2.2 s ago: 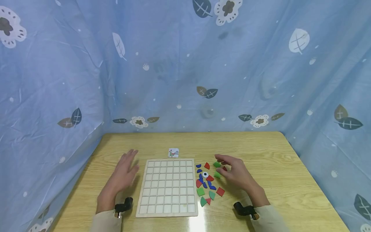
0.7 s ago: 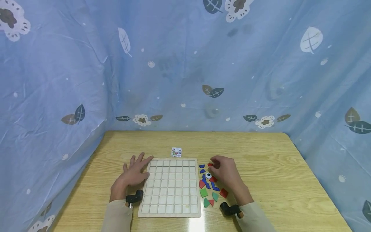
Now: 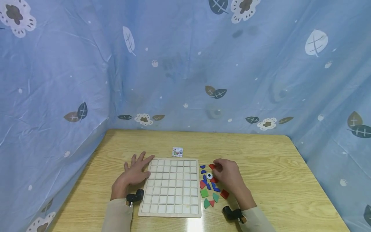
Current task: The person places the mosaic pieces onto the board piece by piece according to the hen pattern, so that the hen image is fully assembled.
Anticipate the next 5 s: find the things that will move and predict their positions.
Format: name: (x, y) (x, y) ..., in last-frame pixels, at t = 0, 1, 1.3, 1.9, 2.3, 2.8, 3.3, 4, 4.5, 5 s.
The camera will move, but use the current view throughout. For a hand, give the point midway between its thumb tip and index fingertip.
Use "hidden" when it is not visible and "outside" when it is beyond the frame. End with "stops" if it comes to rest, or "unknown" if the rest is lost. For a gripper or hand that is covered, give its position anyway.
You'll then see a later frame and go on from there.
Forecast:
red quarter-circle piece: (212, 166) (204, 164) (188, 161) (163, 166) (160, 169) stops
right hand: (214, 168) (205, 163) (188, 160) (163, 164) (158, 168) (157, 167) (157, 168) (177, 170) (207, 175) (207, 176)

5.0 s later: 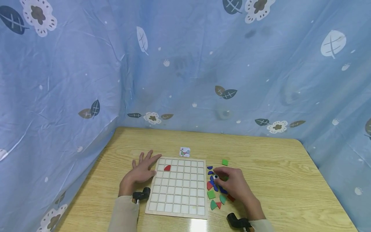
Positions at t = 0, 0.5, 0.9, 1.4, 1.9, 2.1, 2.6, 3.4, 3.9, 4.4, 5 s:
white round eye piece: (216, 177) (216, 175) (216, 175) (216, 174) (213, 173) (206, 171) (183, 170) (166, 173) stops
right hand: (215, 177) (216, 175) (217, 175) (217, 174) (214, 172) (207, 171) (183, 170) (164, 173) (162, 174) (176, 175) (224, 171)

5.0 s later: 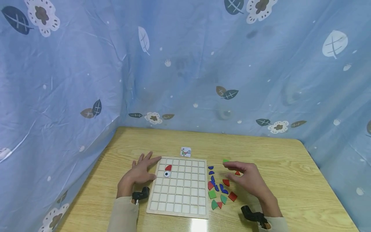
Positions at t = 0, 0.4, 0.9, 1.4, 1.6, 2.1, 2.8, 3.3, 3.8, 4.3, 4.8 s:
small red triangle piece: (238, 173) (238, 174) (238, 174) (238, 175) (237, 174) (210, 166) (170, 167) (161, 172) stops
right hand: (225, 172) (237, 169) (240, 174) (240, 175) (239, 173) (213, 166) (171, 167) (160, 173) (157, 176) stops

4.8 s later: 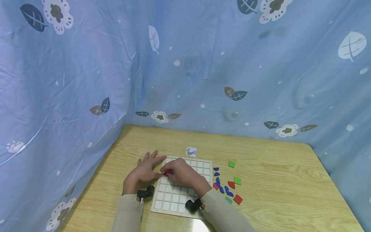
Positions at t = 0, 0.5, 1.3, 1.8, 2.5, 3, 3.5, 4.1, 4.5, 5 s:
light green square piece: (238, 180) (238, 180) (238, 180) (238, 180) (238, 181) (238, 180) (238, 179) (228, 175) (213, 173) (187, 174)
right hand: (163, 175) (167, 174) (215, 183) (241, 175) (240, 180) (241, 180) (242, 179) (232, 175) (217, 173) (190, 175)

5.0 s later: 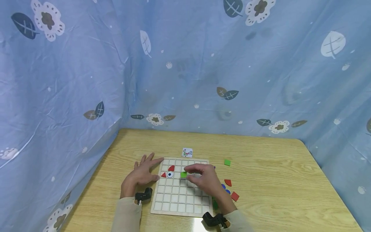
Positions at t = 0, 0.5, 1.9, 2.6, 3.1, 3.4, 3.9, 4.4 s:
light green square piece: (184, 175) (171, 180) stops
right hand: (186, 175) (173, 180) (175, 180) (221, 165) (232, 161) stops

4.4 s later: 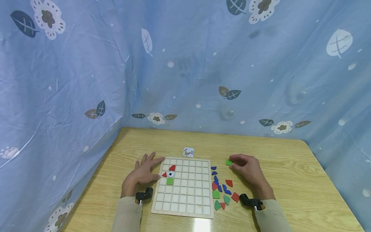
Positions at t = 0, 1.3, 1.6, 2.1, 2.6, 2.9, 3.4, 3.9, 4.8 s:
light green square piece: (229, 162) (211, 174) (195, 179) (176, 185) (169, 188) stops
dark green quarter-circle piece: (227, 200) (227, 200) (227, 200) (227, 200) (227, 200) (227, 200) (227, 200) (229, 202) (234, 206)
right hand: (232, 163) (214, 174) (197, 179) (177, 186) (169, 189) (168, 190) (168, 189) (195, 196) (235, 211)

